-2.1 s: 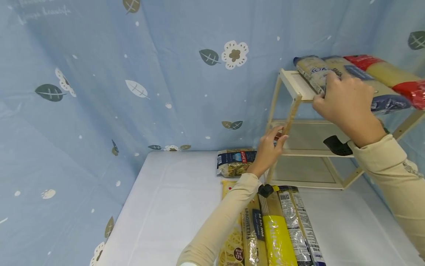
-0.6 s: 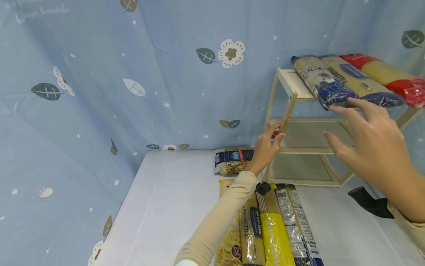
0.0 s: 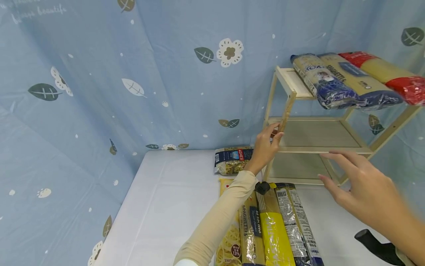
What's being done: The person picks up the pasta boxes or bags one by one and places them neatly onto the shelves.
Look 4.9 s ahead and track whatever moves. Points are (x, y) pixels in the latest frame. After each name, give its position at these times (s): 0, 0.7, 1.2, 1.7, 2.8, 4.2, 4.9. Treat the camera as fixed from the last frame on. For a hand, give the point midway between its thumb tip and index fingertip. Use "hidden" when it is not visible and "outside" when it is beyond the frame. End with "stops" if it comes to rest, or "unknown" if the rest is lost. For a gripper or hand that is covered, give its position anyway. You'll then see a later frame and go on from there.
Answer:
silver and navy pasta bag: (297, 225) (297, 225) (297, 225) (295, 222) (297, 221) (309, 223) (318, 216)
right hand: (323, 170) (308, 201) (302, 215) (296, 232) (296, 240) (320, 247) (333, 239)

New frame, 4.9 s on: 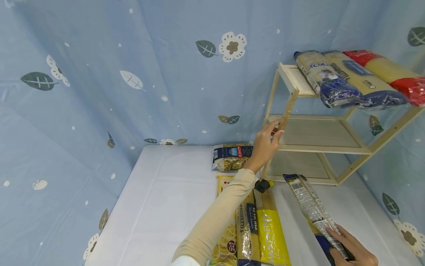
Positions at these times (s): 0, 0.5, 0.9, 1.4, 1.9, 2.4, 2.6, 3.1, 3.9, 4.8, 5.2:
silver and navy pasta bag: (316, 216) (330, 207) (341, 199) (361, 179) (361, 161) (360, 143) (358, 138) (350, 132) (348, 136) stops
right hand: (329, 238) (346, 232) (363, 226) (385, 206) unknown

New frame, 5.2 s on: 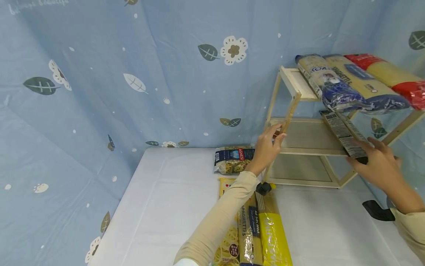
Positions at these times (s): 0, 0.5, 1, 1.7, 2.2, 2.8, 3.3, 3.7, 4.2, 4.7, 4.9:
bright yellow spaghetti bag: (272, 228) (272, 228) (272, 228) (272, 228) (272, 228) (272, 226) (273, 223) (288, 224) (320, 219) (335, 196) (336, 183)
right hand: (354, 150) (343, 162) (328, 179) (302, 202) (281, 216) (264, 237) (269, 237) (288, 237) (322, 240) (342, 216) (344, 201)

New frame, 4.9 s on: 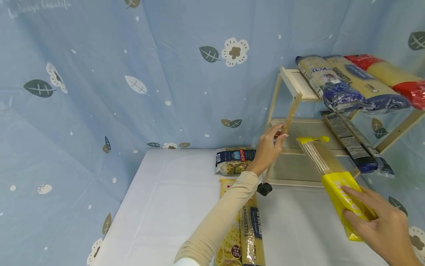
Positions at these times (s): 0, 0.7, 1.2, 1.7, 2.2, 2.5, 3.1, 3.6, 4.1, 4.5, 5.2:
bright yellow spaghetti bag: (339, 183) (329, 142) (318, 134) (315, 132) (316, 131) (316, 131) (320, 135) stops
right hand: (346, 201) (338, 151) (326, 140) (320, 136) (321, 136) (316, 137) (320, 160) (309, 185) (289, 212) (269, 225) (244, 240)

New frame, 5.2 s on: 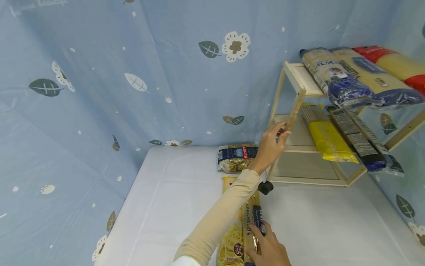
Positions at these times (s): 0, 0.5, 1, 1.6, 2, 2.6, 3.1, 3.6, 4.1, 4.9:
clear spaghetti bag with navy label: (254, 228) (254, 225) (254, 224) (266, 224) (275, 226) (288, 225) (305, 221) (318, 206) (323, 188) (322, 146)
right hand: (246, 239) (242, 235) (246, 231) (261, 231) (275, 240) (293, 247) (314, 240) (325, 223) (329, 198) (326, 149)

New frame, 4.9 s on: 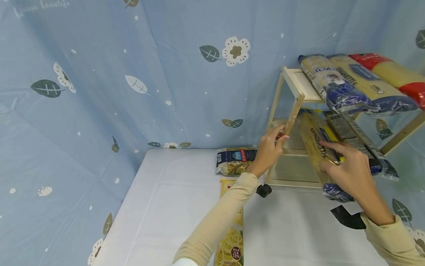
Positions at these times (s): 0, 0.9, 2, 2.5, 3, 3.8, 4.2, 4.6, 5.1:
clear spaghetti bag with navy label: (319, 150) (291, 132) (292, 134) stops
pale yellow 100% pasta bag: (232, 228) (232, 228) (232, 228) (232, 228) (232, 228) (233, 226) (234, 225) (248, 229) (273, 237)
left hand: (289, 131) (288, 131) (288, 130) (272, 155) (238, 209) (238, 220) (237, 219) (251, 228) (277, 239)
right hand: (323, 152) (290, 131) (293, 136) (375, 125) (423, 114) stops

